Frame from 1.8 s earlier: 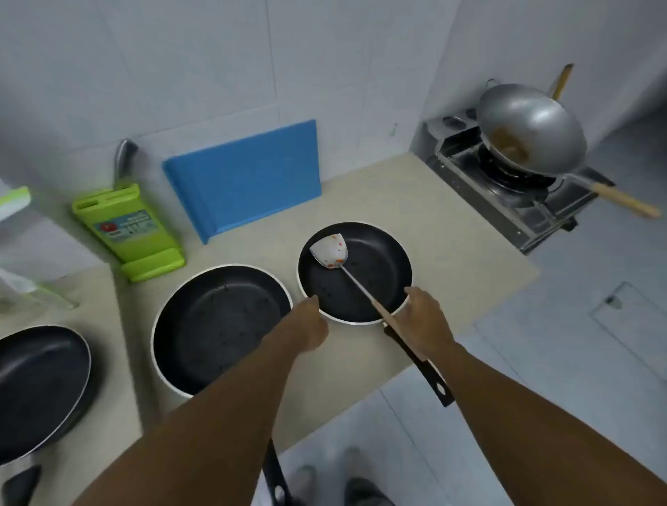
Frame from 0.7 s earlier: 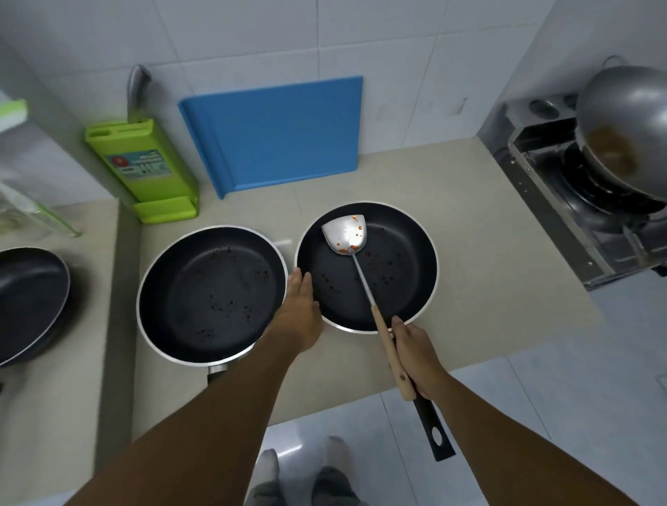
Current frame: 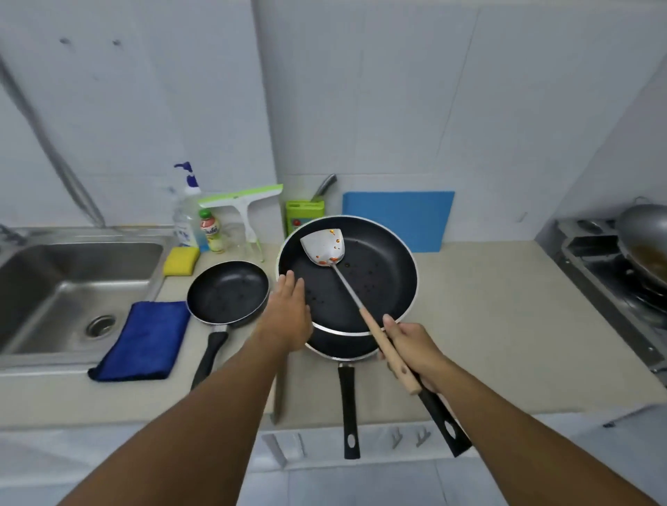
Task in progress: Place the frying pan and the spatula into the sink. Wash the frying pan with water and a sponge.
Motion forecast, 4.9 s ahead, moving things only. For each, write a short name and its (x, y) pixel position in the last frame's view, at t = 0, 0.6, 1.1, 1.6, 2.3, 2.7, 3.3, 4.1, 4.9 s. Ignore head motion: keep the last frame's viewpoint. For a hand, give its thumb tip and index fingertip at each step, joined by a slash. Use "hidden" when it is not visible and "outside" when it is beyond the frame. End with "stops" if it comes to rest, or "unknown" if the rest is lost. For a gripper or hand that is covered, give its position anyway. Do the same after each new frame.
black frying pan with white rim: (348, 275) (131, 294) (42, 263) (36, 255) (58, 265) (51, 270) (31, 268) (15, 255) (12, 249)
metal spatula with wooden handle: (360, 305) (139, 328) (50, 299) outside outside outside outside outside outside
left hand: (304, 301)/(295, 273) (93, 337)/(103, 318) (54, 287)/(45, 301) (8, 278)/(3, 290) outside outside (2, 325)/(6, 335) outside outside
right hand: (387, 316)/(382, 345) (160, 331)/(162, 366) (78, 291)/(77, 317) (58, 283)/(55, 306) (55, 299)/(46, 326) (49, 302)/(42, 328) (8, 324)/(22, 323) outside/(8, 316) outside/(8, 305)

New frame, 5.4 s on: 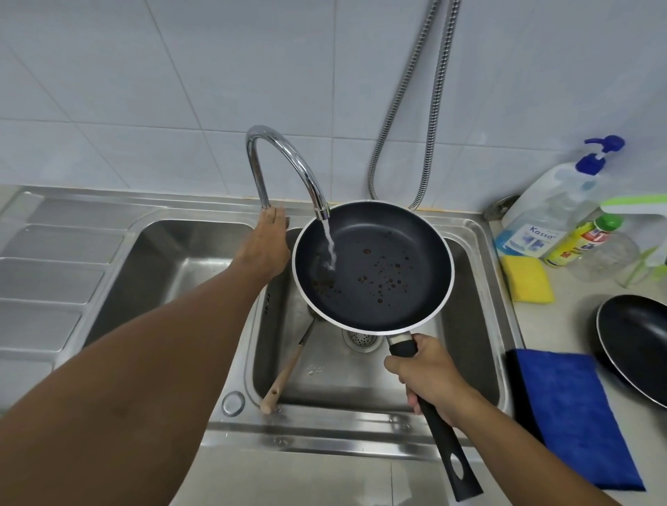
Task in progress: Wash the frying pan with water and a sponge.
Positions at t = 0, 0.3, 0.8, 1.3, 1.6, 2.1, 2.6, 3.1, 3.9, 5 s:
black frying pan with white rim: (373, 267) (371, 267) (380, 261) (384, 264) (388, 266) (375, 275) (373, 289) (369, 299) (366, 293) (355, 281)
yellow and green sponge: (528, 280) (528, 280) (528, 280) (519, 271) (519, 273) (506, 232) (345, 181) (289, 196) (275, 200) (304, 286)
chrome faucet handle: (281, 221) (279, 222) (279, 222) (279, 222) (279, 222) (279, 222) (279, 222) (279, 222) (276, 219) (279, 208)
left hand: (278, 243)/(280, 205) (300, 263)/(279, 251) (324, 301)/(330, 281) (317, 296)/(324, 283) (315, 291)/(328, 285) (295, 293)/(311, 290) (290, 299)/(303, 297) (290, 303)/(300, 303) (290, 297)/(301, 296) (273, 274)/(289, 278)
right hand: (391, 363)/(397, 359) (385, 362)/(392, 360) (383, 362)/(388, 355) (510, 289)/(524, 267) (511, 293)/(529, 281) (525, 232)/(503, 221) (349, 195)/(327, 159) (283, 219)/(279, 200) (258, 215)/(267, 200) (306, 305)/(297, 291)

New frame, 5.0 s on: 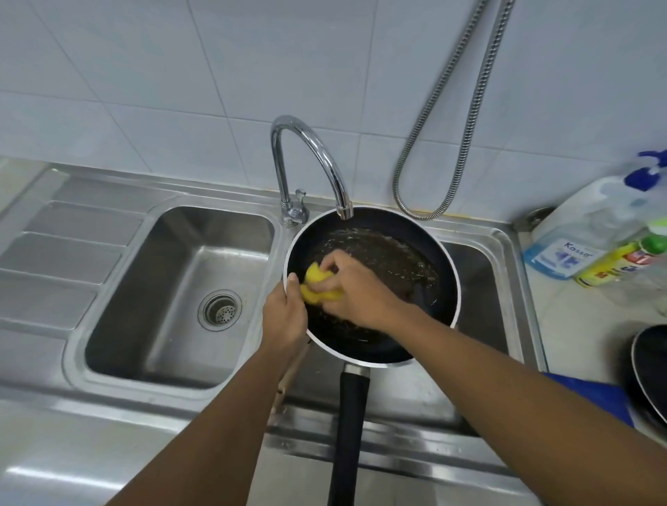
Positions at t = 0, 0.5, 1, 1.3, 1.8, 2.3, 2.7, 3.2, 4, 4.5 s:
black frying pan with white rim: (372, 286) (378, 295) (384, 298) (380, 295) (369, 281) (389, 284) (390, 289) (401, 292) (380, 279) (391, 281)
yellow and green sponge: (319, 286) (386, 251) (323, 295) (329, 322) (421, 291) (326, 233) (343, 234) (334, 245) (429, 309) (332, 287)
left hand: (289, 271)/(304, 277) (296, 281)/(309, 285) (299, 275)/(318, 287) (293, 279)/(312, 293) (282, 265)/(300, 277) (298, 261)/(318, 278) (305, 258)/(321, 279) (316, 256)/(331, 279) (295, 256)/(315, 278) (302, 256)/(323, 278)
right hand: (319, 306)/(311, 291) (389, 260)/(385, 243) (321, 291)/(316, 281) (319, 314)/(314, 307) (414, 286)/(418, 280) (327, 228)/(331, 222) (344, 229)/(341, 224) (339, 240)/(329, 226) (413, 303)/(414, 284) (329, 290)/(322, 279)

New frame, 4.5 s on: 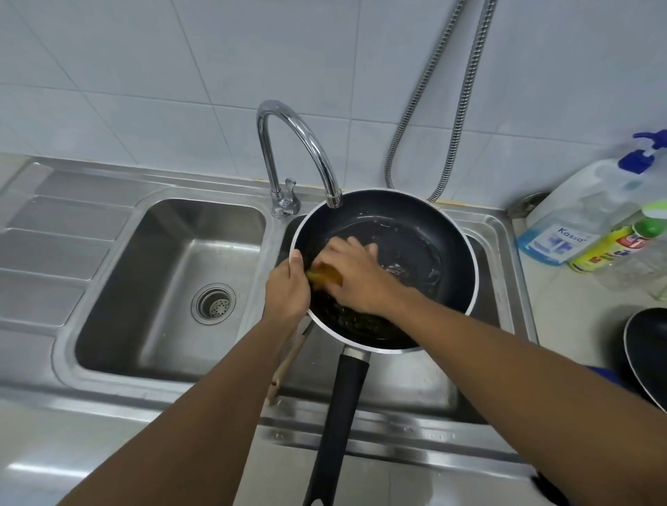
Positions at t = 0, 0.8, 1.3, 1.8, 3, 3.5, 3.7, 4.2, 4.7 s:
black frying pan with white rim: (384, 270) (391, 277) (400, 275) (404, 274) (389, 261) (395, 255) (400, 256) (395, 260) (387, 251)
yellow and green sponge: (323, 278) (370, 251) (366, 247) (417, 246) (554, 287) stops
chrome faucet handle: (289, 192) (289, 192) (289, 192) (289, 192) (289, 192) (289, 192) (289, 192) (288, 195) (288, 207)
left hand: (292, 247)/(315, 268) (299, 254)/(321, 270) (308, 250)/(329, 271) (315, 251)/(329, 265) (302, 266)/(311, 270) (309, 260)/(323, 265) (295, 230)/(301, 224) (290, 218)/(290, 182) (283, 231)/(283, 193)
right hand: (321, 280)/(314, 270) (359, 253)/(362, 241) (360, 239)/(377, 264) (396, 250)/(404, 232) (449, 296)/(450, 303) (400, 319)/(383, 349) (405, 323)/(387, 359) (402, 321)/(389, 358) (397, 311)/(383, 346)

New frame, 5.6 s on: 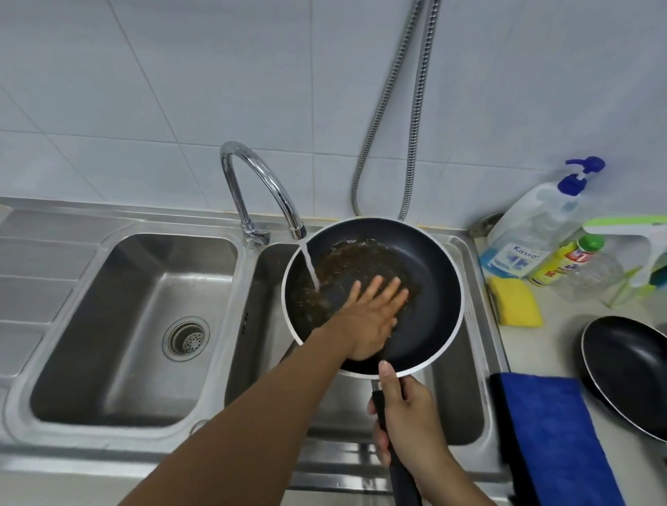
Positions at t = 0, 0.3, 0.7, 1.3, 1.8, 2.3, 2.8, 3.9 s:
black frying pan with white rim: (373, 297) (381, 293) (385, 287) (376, 285) (385, 289) (370, 296) (375, 284) (385, 267)
left hand: (390, 316)/(401, 285) (353, 310)/(344, 274) (363, 340)/(358, 304) (394, 311)/(376, 279) (385, 332)/(379, 296) (400, 266)/(379, 243) (349, 338)/(338, 314) (336, 324)/(340, 309)
right hand: (382, 362)/(375, 404) (388, 358)/(385, 393) (395, 348)/(391, 382) (387, 348)/(379, 380) (391, 351)/(389, 380) (377, 370)/(382, 396) (380, 353)/(384, 380) (396, 347)/(401, 351)

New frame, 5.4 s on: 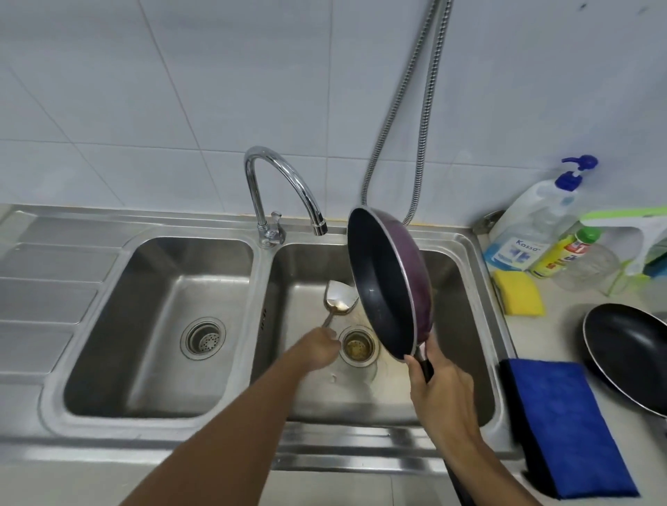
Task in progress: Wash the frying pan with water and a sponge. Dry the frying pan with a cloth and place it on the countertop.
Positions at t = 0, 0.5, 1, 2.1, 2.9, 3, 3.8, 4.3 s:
black frying pan with white rim: (390, 284) (418, 284) (420, 295) (453, 316) (428, 296) (435, 307) (448, 314) (455, 290)
blue cloth: (566, 427) (566, 427) (572, 428) (371, 307) (428, 337) (458, 324) (465, 296) (443, 347)
left hand: (335, 344)/(338, 345) (392, 332)/(409, 369) (402, 354)/(420, 364) (446, 410)/(446, 403) (400, 391)/(397, 369) (399, 400)/(392, 363) (408, 402)/(406, 381) (408, 374)/(412, 356)
right hand: (405, 355)/(421, 322) (425, 356)/(418, 381) (525, 383)/(537, 373) (359, 332)/(360, 292) (462, 363)/(437, 360) (482, 352)/(463, 332) (447, 353)/(445, 281) (450, 388)/(426, 351)

